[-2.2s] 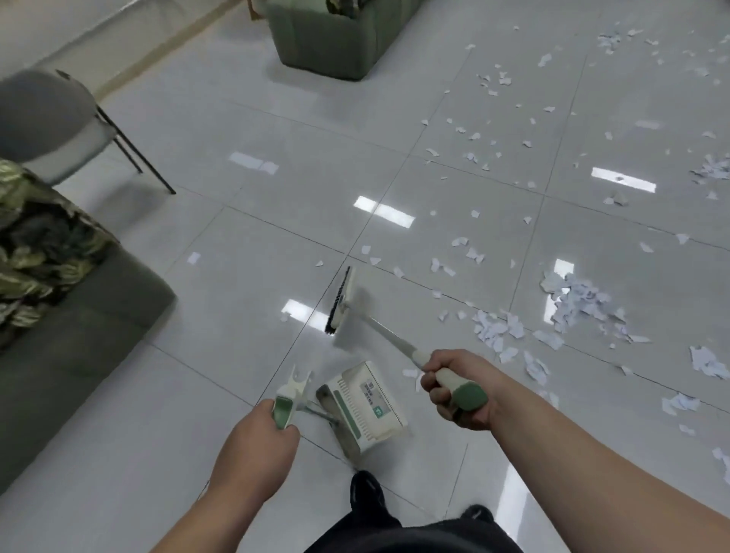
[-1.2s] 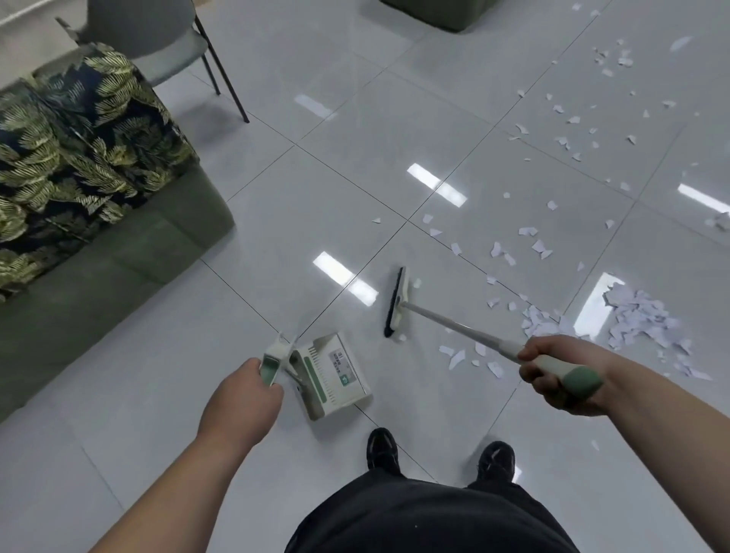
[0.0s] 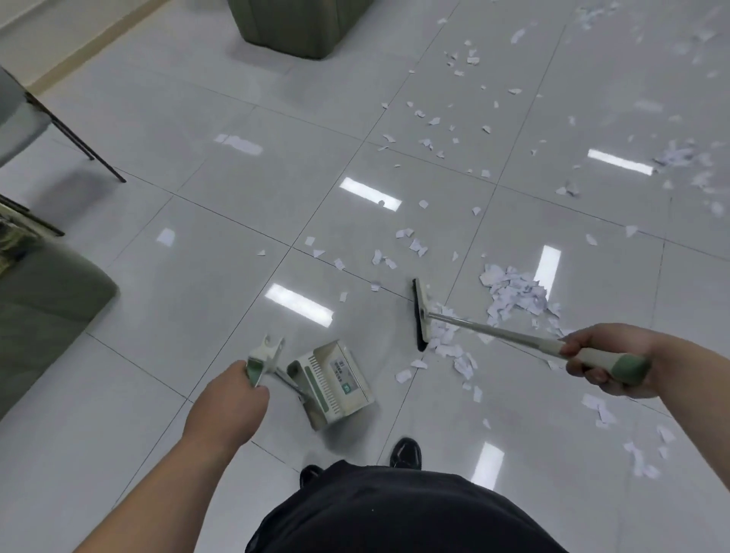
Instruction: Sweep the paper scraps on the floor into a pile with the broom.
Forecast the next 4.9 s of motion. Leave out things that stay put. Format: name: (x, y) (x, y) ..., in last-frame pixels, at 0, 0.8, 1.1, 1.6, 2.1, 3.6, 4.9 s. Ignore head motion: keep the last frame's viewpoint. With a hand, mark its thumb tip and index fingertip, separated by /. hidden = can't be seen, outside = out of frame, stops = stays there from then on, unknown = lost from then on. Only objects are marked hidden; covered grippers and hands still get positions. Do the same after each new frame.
white and green broom: (496, 332) (375, 309) (432, 316) (430, 295) (242, 222) (330, 218) (474, 174)
long-handled dustpan: (325, 385) (315, 372) (327, 354) (323, 315) (196, 270) (235, 231) (388, 183)
white paper scraps: (493, 310) (499, 297) stops
left hand: (250, 388)/(255, 388) (240, 390)/(242, 396) (265, 363)/(267, 368) (243, 315)/(248, 319) (133, 282)/(132, 286) (181, 220)/(183, 222) (337, 146)/(336, 148)
right hand: (565, 359)/(555, 355) (418, 332)/(419, 334) (484, 353)/(481, 356) (494, 347)/(507, 352) (287, 253)/(284, 255) (378, 252)/(381, 257) (516, 235)/(524, 238)

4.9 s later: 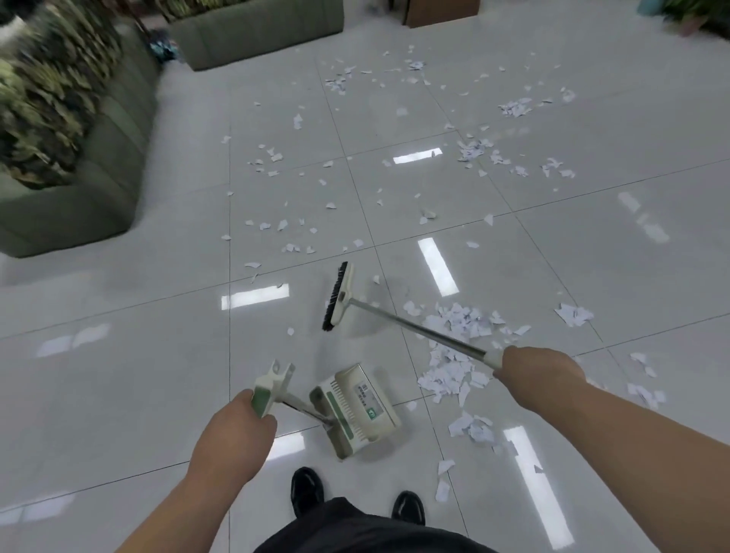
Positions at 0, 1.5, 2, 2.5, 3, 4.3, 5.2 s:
white and green broom: (413, 326) (359, 263) (235, 243) (196, 229) (264, 190) (333, 220) (324, 346)
long-handled dustpan: (346, 412) (203, 290) (168, 293) (144, 258) (200, 205) (258, 152) (291, 208)
white paper scraps: (459, 351) (343, 291) (449, 384) (449, 384) (449, 384) (338, 192) (352, 207)
left hand: (257, 418)/(259, 422) (161, 296)/(161, 298) (116, 301)/(117, 304) (103, 275)/(104, 275) (161, 212)/(162, 213) (249, 140)/(245, 141) (289, 183)/(285, 183)
right hand: (505, 369)/(516, 370) (408, 281)/(405, 285) (296, 259)/(285, 263) (246, 236)/(242, 240) (316, 194)/(307, 192) (272, 268)/(279, 271) (279, 347)/(282, 344)

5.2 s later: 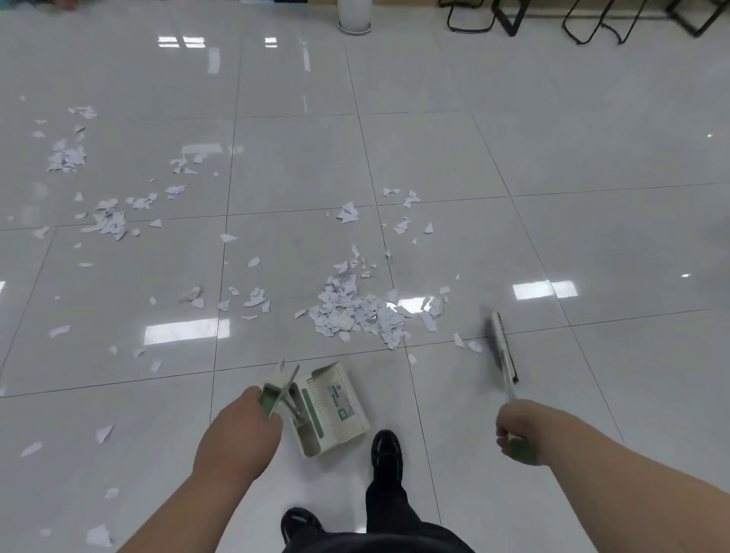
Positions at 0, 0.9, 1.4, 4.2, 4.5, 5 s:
white and green broom: (508, 376) (333, 295) (504, 273) (354, 145) (296, 126) (373, 116)
long-handled dustpan: (319, 409) (316, 377) (368, 339) (318, 175) (303, 174) (320, 154)
white paper scraps: (357, 310) (252, 266) (207, 282) (207, 282) (220, 185) (224, 176)
left hand: (263, 414)/(264, 420) (261, 409)/(263, 415) (312, 357)/(315, 361) (281, 186)/(284, 186) (270, 187)/(273, 188) (289, 166)/(292, 164)
right hand: (507, 437)/(501, 434) (362, 329)/(359, 327) (517, 313)/(516, 311) (342, 176)/(342, 164) (314, 146)/(311, 145) (393, 139)/(390, 140)

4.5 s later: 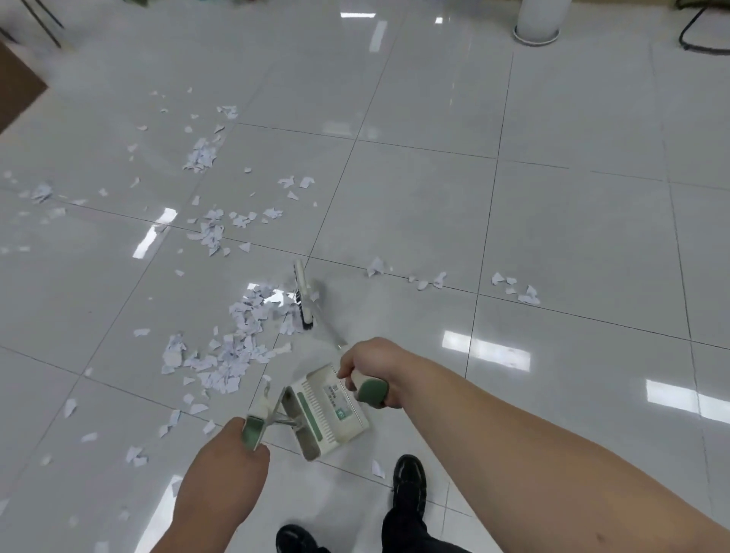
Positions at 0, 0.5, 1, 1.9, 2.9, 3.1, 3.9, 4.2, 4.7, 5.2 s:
white and green broom: (331, 333) (472, 311) (564, 302) (231, 337) outside (138, 539) (114, 403) (165, 327) (28, 369) outside
long-handled dustpan: (317, 414) (356, 379) (383, 360) (209, 436) (107, 548) outside outside (57, 515) (47, 536) outside
white paper scraps: (240, 340) (249, 327) (249, 327) (175, 349) (217, 345) (217, 345) (217, 345) (217, 345) (146, 371) (92, 370)
left hand: (249, 449)/(254, 450) (298, 402)/(302, 402) (320, 382)/(322, 385) (150, 479)/(150, 485) outside outside outside outside outside outside
right hand: (345, 379)/(342, 373) (490, 372)/(486, 365) (541, 335)/(544, 334) (253, 377)/(250, 373) outside outside (128, 439)/(133, 430) (162, 376)/(159, 367) (46, 378)/(47, 374) (28, 552)/(39, 541)

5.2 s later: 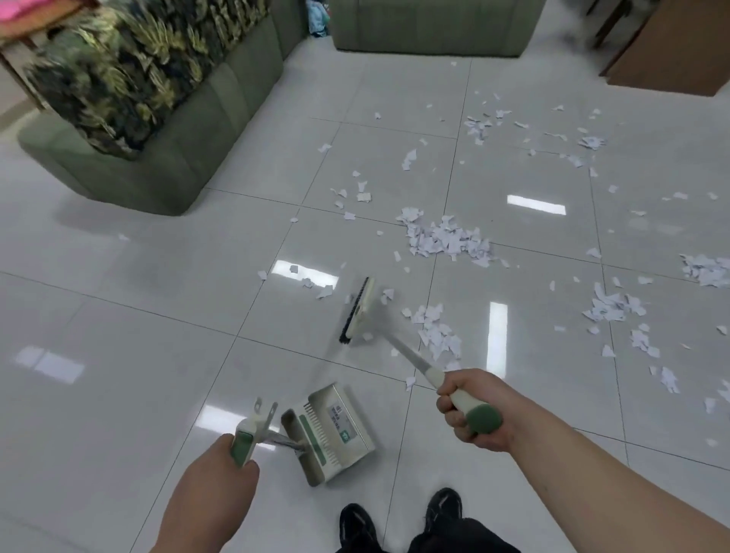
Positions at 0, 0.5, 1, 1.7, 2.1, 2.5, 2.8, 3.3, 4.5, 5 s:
white and green broom: (405, 351) (365, 391) (535, 345) (627, 258) (449, 260) (387, 261) (431, 239) (408, 190) (468, 133) (468, 108)
long-handled dustpan: (321, 434) (278, 476) (465, 420) (525, 340) (434, 321) (343, 312) (334, 296) (338, 268) (387, 169) (377, 137)
white paper scraps: (445, 242) (445, 242) (445, 242) (445, 242) (445, 242) (445, 242) (445, 242) (445, 242) (466, 122) (523, 257)
left hand: (241, 464)/(242, 468) (214, 530)/(217, 534) (414, 457)/(419, 462) (477, 366)/(478, 368) (376, 359)/(379, 362) (298, 337)/(299, 341) (299, 305)/(300, 306) (293, 283)/(295, 284) (345, 161)/(347, 161) (329, 125)/(331, 126)
right hand: (439, 398)/(438, 391) (419, 421)/(405, 411) (611, 347)/(595, 349) (699, 270)/(685, 271) (507, 272)/(483, 277) (430, 273)/(426, 276) (473, 250)/(470, 253) (436, 202)/(434, 206) (496, 141)/(497, 144) (483, 114)/(483, 122)

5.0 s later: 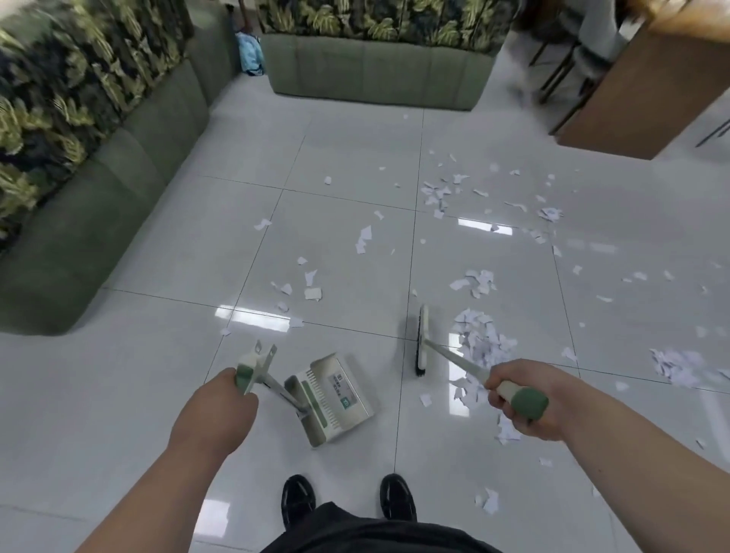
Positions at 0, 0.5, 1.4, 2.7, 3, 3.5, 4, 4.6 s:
white and green broom: (462, 363) (234, 320) (352, 243) (275, 147) (244, 156) (317, 173) (389, 168) (373, 108)
long-handled dustpan: (322, 399) (184, 403) (284, 289) (255, 182) (220, 170) (225, 164) (279, 151) (325, 128)
left hand: (239, 396)/(242, 394) (125, 402)/(126, 406) (232, 278)/(235, 280) (206, 174)/(207, 173) (183, 168)/(186, 169) (202, 157)/(204, 157) (243, 137)/(247, 140) (293, 115)/(295, 116)
right hand: (489, 394)/(486, 388) (270, 344)/(274, 341) (388, 257)/(386, 260) (301, 162)/(300, 168) (267, 166)/(269, 173) (341, 184)/(341, 192) (396, 180)/(399, 192) (387, 120)/(386, 130)

